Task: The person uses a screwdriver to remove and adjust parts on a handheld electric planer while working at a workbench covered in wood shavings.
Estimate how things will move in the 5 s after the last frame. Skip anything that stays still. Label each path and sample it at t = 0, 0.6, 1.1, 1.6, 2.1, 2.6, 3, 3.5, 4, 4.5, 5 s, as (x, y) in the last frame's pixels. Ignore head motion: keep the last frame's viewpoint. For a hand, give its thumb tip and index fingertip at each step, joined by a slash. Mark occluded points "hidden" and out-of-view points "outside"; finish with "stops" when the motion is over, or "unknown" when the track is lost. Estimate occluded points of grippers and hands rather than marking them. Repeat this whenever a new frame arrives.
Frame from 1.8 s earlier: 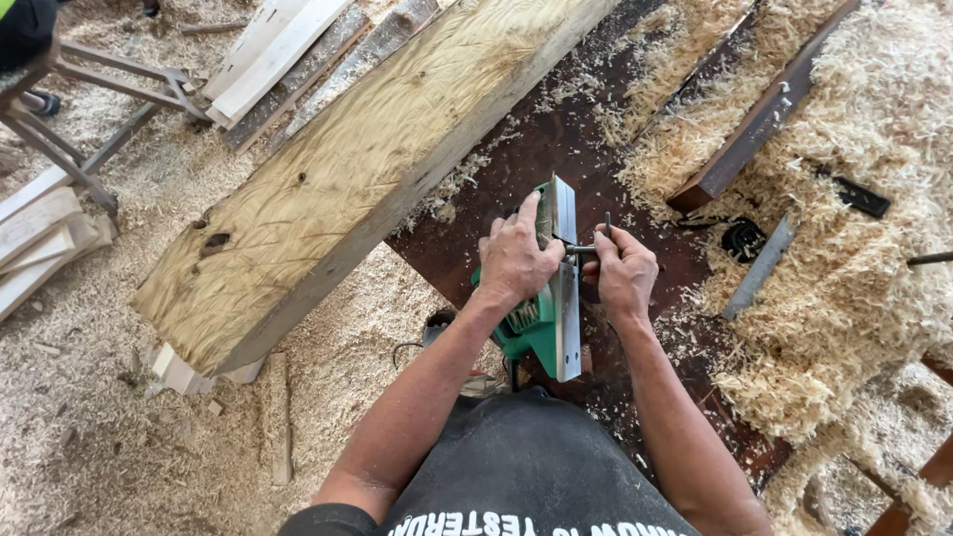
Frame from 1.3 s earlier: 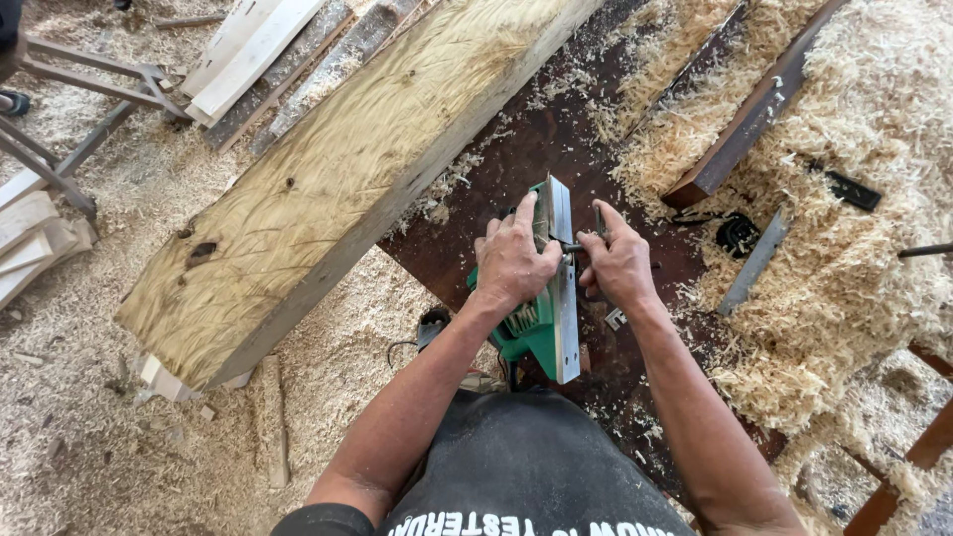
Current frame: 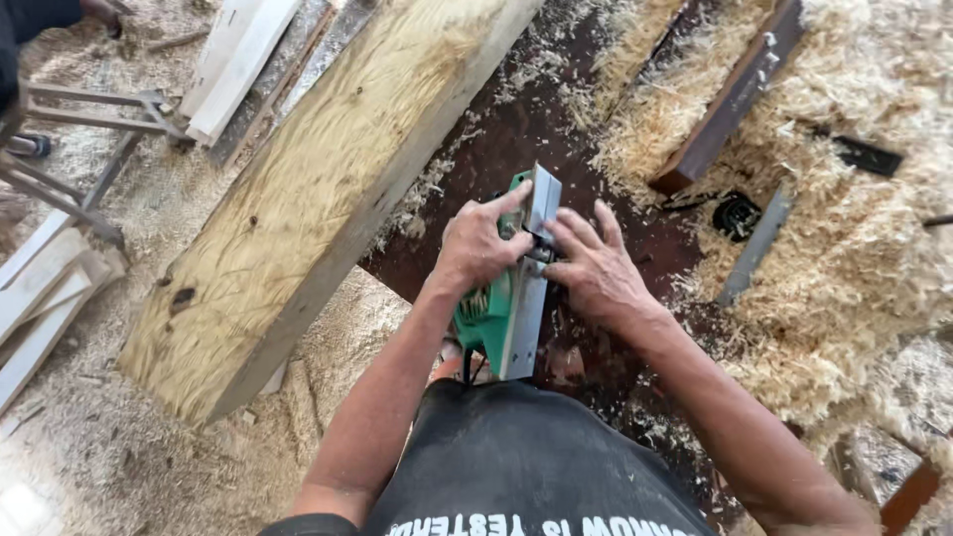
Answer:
green electric planer: (514, 290) (522, 308) (516, 306) (516, 307) (517, 306) (519, 307) (516, 304) (519, 308) (518, 301) stops
T-handle socket wrench: (552, 250) (576, 249) (570, 251) (563, 257) (553, 257) (568, 252) (556, 251) (572, 251) (549, 250) (568, 244) (562, 236)
left hand: (525, 248)/(526, 188) (522, 258)/(512, 195) (518, 259)/(506, 192) (519, 260)/(508, 192) (517, 257)/(507, 191) (521, 257)/(507, 191) (519, 255)/(507, 189) (522, 258)/(508, 193) (520, 255)/(508, 190) (515, 253)/(495, 195) (514, 250)/(494, 191)
right hand: (575, 272)/(552, 269) (579, 235)/(585, 216) (575, 236)/(578, 233) (570, 242)/(572, 240) (574, 249)/(560, 250) (575, 241)/(569, 234) (581, 256)/(557, 255) (571, 241)/(592, 206) (567, 253)/(555, 248) (576, 219)/(582, 203) (557, 218)/(561, 211)

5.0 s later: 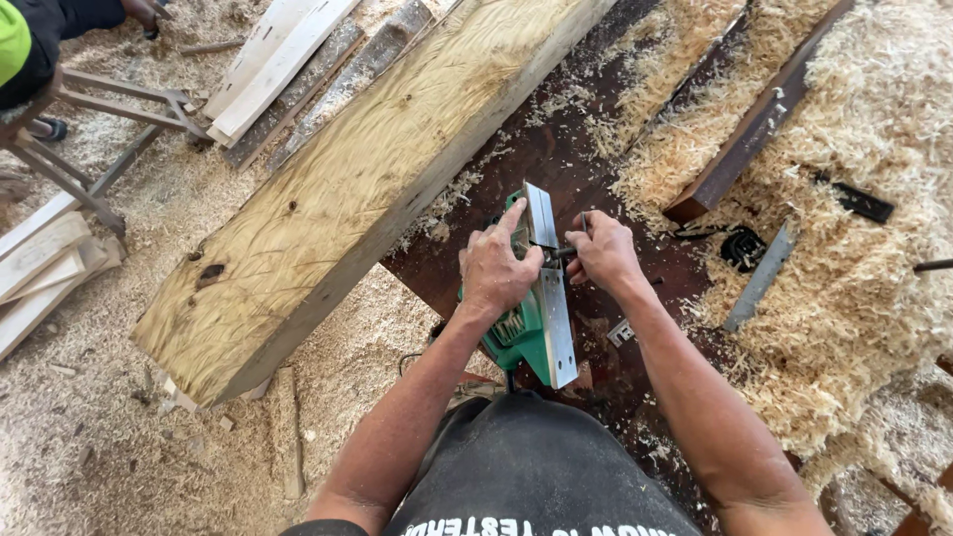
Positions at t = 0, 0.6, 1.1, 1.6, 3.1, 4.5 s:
green electric planer: (539, 302) (532, 290) (528, 289) (528, 296) (519, 302) (532, 300)
T-handle socket wrench: (573, 247) (554, 235) (562, 261) (584, 263) (577, 265) (556, 235)
right hand: (570, 229)/(574, 224) (555, 225)/(563, 222) (580, 276)/(573, 269) (586, 257)/(582, 258) (586, 256)/(576, 262) (563, 219)/(565, 207)

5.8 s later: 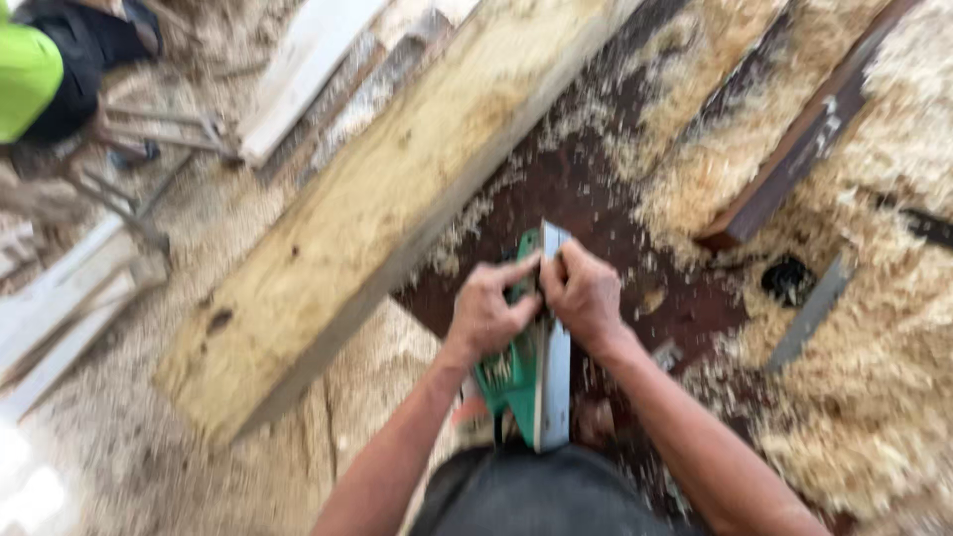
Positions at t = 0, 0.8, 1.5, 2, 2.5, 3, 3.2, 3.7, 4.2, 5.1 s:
green electric planer: (536, 350) (537, 311) (529, 309) (513, 308) (522, 305) (525, 307) (523, 311) (524, 316) (523, 312) (532, 310)
T-handle socket wrench: (557, 271) (553, 259) (557, 224) (542, 273) (596, 282) (589, 296) (583, 307) (584, 314) (573, 307) (720, 373)
left hand: (541, 269)/(548, 214) (525, 250)/(514, 206) (527, 254)/(541, 214) (536, 256)/(541, 181) (539, 261)/(527, 188) (544, 269)/(539, 222) (543, 270)/(537, 222) (542, 274)/(531, 223) (540, 269)/(526, 223) (528, 262)/(499, 223)
right hand: (540, 231)/(557, 234) (565, 240)/(579, 202) (553, 222)/(563, 230) (549, 281)/(562, 281) (607, 285)/(602, 277) (589, 277)/(582, 275) (582, 286)/(575, 281) (593, 289)/(586, 282) (582, 268)/(574, 266) (689, 344)/(697, 332)

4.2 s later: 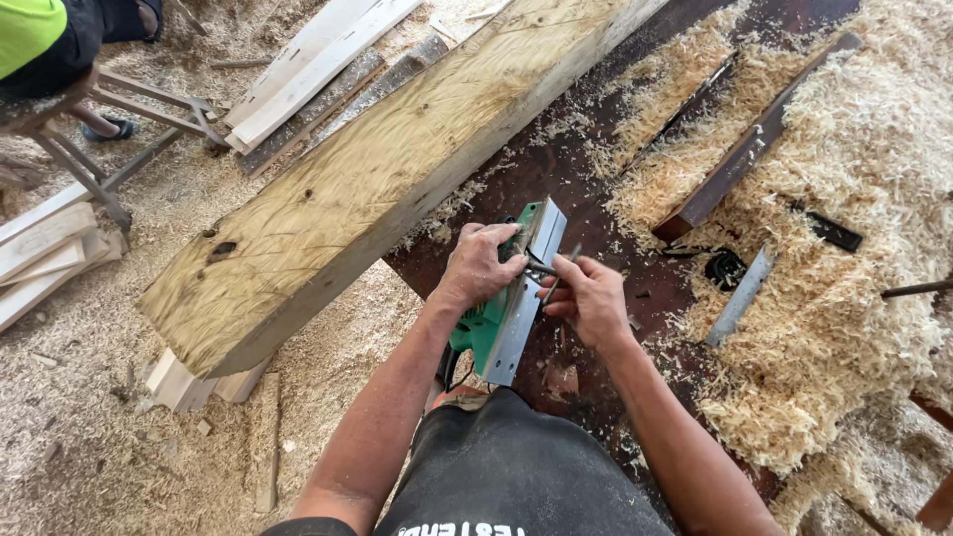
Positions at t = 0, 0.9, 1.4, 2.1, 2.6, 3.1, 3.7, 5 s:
T-handle socket wrench: (554, 275) (687, 352) (684, 405) stops
left hand: (524, 261)/(514, 225) (514, 254)/(492, 223) (514, 259)/(492, 231) (516, 259)/(495, 231) (516, 258)/(495, 230) (515, 258)/(493, 230) (514, 258)/(495, 230) (518, 252)/(493, 219)
right hand: (559, 260)/(553, 260) (644, 340)/(650, 332) (528, 263)/(534, 265) (530, 262)/(528, 264) (539, 263)/(543, 268) (543, 264)/(538, 266) (525, 256)/(530, 260) (534, 255)/(534, 259)

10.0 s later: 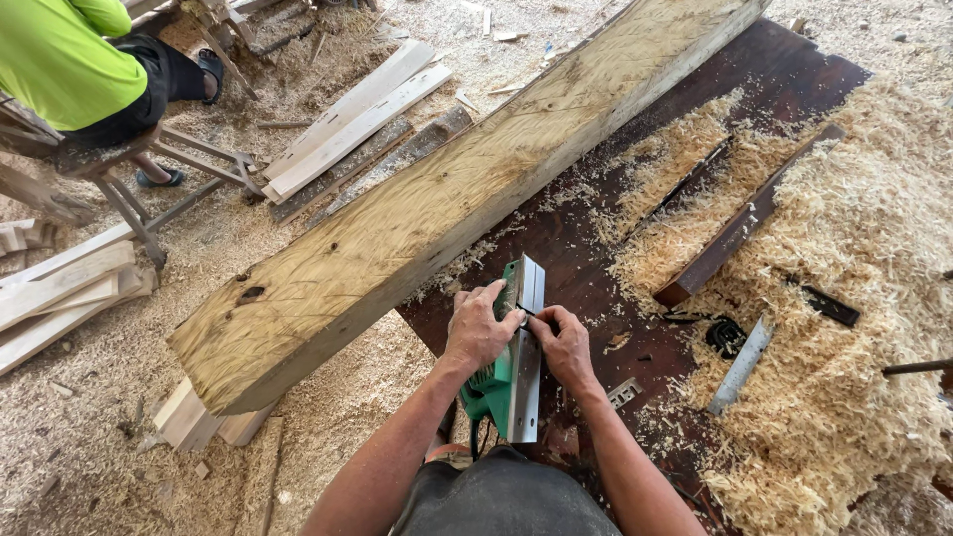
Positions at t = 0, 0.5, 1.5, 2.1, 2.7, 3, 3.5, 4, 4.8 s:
left hand: (520, 317)/(499, 283) (519, 317)/(499, 284) (524, 309)/(512, 264) (540, 317)/(533, 267) stops
right hand: (533, 321)/(537, 322) (537, 321)/(535, 318) (543, 321)/(548, 324) (556, 321)/(560, 313) (557, 324)/(556, 319) (563, 320)/(566, 319) (556, 320)/(559, 319) (560, 315)/(563, 323) (554, 320)/(559, 320)

